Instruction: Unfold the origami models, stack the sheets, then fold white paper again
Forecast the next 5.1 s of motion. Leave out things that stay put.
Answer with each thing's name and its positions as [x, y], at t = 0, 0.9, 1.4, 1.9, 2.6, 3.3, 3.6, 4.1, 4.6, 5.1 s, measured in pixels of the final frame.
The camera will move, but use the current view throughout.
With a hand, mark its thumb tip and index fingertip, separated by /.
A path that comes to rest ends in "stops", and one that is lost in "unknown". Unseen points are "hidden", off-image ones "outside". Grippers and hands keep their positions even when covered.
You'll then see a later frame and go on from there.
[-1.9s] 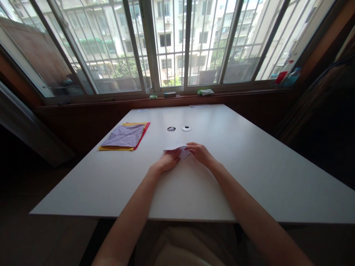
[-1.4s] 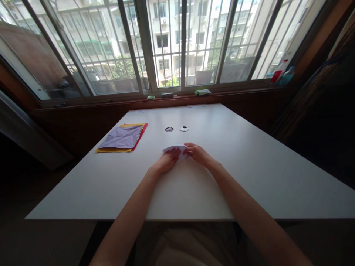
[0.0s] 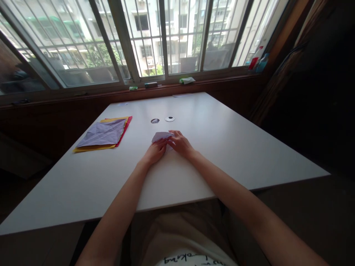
partly folded white origami paper: [163, 139] [157, 140] [154, 139] [154, 138] [151, 137] [154, 149] [153, 147] [152, 142] [156, 143] [151, 143]
left hand: [165, 146]/[171, 142] [156, 143]/[160, 142] [155, 144]/[158, 142] [155, 143]/[157, 141] [155, 143]/[157, 143] [152, 152]/[157, 149] [152, 151]/[158, 148] [157, 154]/[161, 149] [157, 152]/[159, 144] [156, 148]/[155, 145]
right hand: [168, 141]/[167, 141] [167, 139]/[161, 138] [165, 139]/[159, 138] [162, 139]/[159, 139] [158, 141]/[157, 142] [158, 146]/[157, 147] [158, 146]/[157, 148] [159, 145]/[157, 147] [168, 139]/[162, 138] [161, 152]/[157, 153]

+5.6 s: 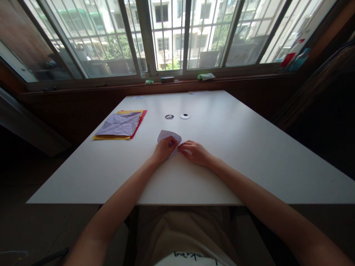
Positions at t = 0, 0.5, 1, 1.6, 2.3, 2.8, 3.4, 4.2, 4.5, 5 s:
right hand: [183, 151]/[178, 153] [182, 152]/[175, 152] [181, 155]/[173, 156] [181, 154]/[172, 155] [181, 154]/[172, 155] [186, 148]/[179, 150] [186, 148]/[176, 147] [186, 150]/[176, 150] [185, 154]/[174, 156] [185, 156]/[175, 160]

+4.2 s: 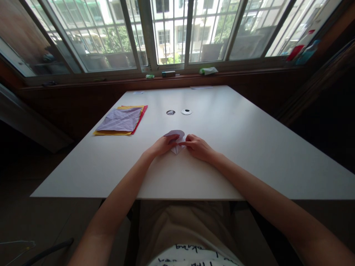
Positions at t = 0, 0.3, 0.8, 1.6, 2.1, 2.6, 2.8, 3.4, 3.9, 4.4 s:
left hand: [177, 144]/[181, 137] [175, 142]/[179, 135] [175, 143]/[180, 135] [176, 143]/[180, 136] [177, 135]/[178, 131] [174, 142]/[176, 144] [175, 148]/[177, 149] [172, 148]/[176, 147] stops
right hand: [188, 145]/[178, 145] [187, 149]/[176, 151] [188, 151]/[177, 155] [191, 140]/[182, 141] [200, 132]/[196, 128] [199, 137]/[194, 138] [194, 139]/[186, 140] [185, 143]/[178, 143] [185, 142]/[176, 140] [185, 142]/[176, 138]

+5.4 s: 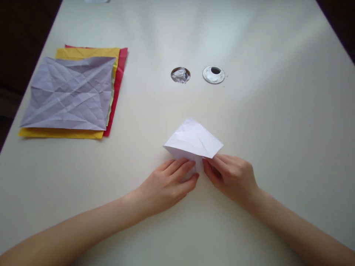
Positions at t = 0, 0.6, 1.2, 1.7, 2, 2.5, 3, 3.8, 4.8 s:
partly folded white origami paper: [193, 143] [193, 144] [193, 143] [194, 141] [194, 142] [193, 139] [206, 151] [204, 161] [214, 177]
left hand: [188, 183]/[198, 176] [187, 182]/[194, 180] [206, 178]/[207, 168] [205, 169]/[212, 166] [203, 166]/[213, 157] [204, 172]/[216, 161] [218, 190]/[225, 179] [219, 196]/[226, 189] [211, 183]/[213, 175]
right hand: [208, 161]/[201, 155] [210, 157]/[207, 161] [216, 155]/[211, 157] [218, 155]/[221, 163] [220, 154]/[221, 162] [218, 156]/[212, 156] [221, 152]/[229, 149] [221, 156]/[220, 144] [223, 164]/[216, 158]

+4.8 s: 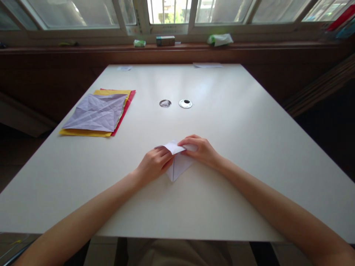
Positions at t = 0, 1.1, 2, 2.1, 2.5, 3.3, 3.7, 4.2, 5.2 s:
partly folded white origami paper: [177, 157] [177, 158] [178, 155] [179, 157] [182, 158] [177, 155] [177, 155] [177, 153] [177, 147]
left hand: [173, 159]/[176, 156] [174, 159]/[174, 157] [173, 161]/[177, 158] [174, 162]/[178, 158] [179, 167]/[182, 165] [176, 159]/[178, 155] [177, 160]/[180, 156] [179, 162]/[183, 156] [180, 170]/[186, 164]
right hand: [183, 150]/[179, 146] [184, 150]/[180, 149] [183, 145]/[186, 151] [183, 145]/[185, 148] [187, 141]/[190, 147] [189, 146]/[185, 141] [183, 147]/[181, 144] [184, 147]/[183, 148] [188, 145]/[186, 148]

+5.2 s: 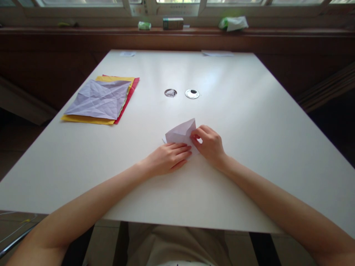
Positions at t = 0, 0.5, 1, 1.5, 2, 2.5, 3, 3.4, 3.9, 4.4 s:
left hand: [186, 161]/[191, 156] [177, 148]/[182, 147] [174, 136]/[167, 143] [176, 139]/[171, 148] [178, 141]/[177, 147] [178, 145]/[179, 150] [180, 148]/[176, 154] [179, 149]/[175, 156] [179, 152]/[177, 157] [180, 163]/[177, 167]
right hand: [195, 136]/[193, 139] [189, 138]/[186, 140] [186, 144]/[182, 144] [188, 147]/[182, 152] [188, 146]/[183, 153] [188, 146]/[183, 152] [189, 146]/[184, 150] [188, 146]/[184, 151] stops

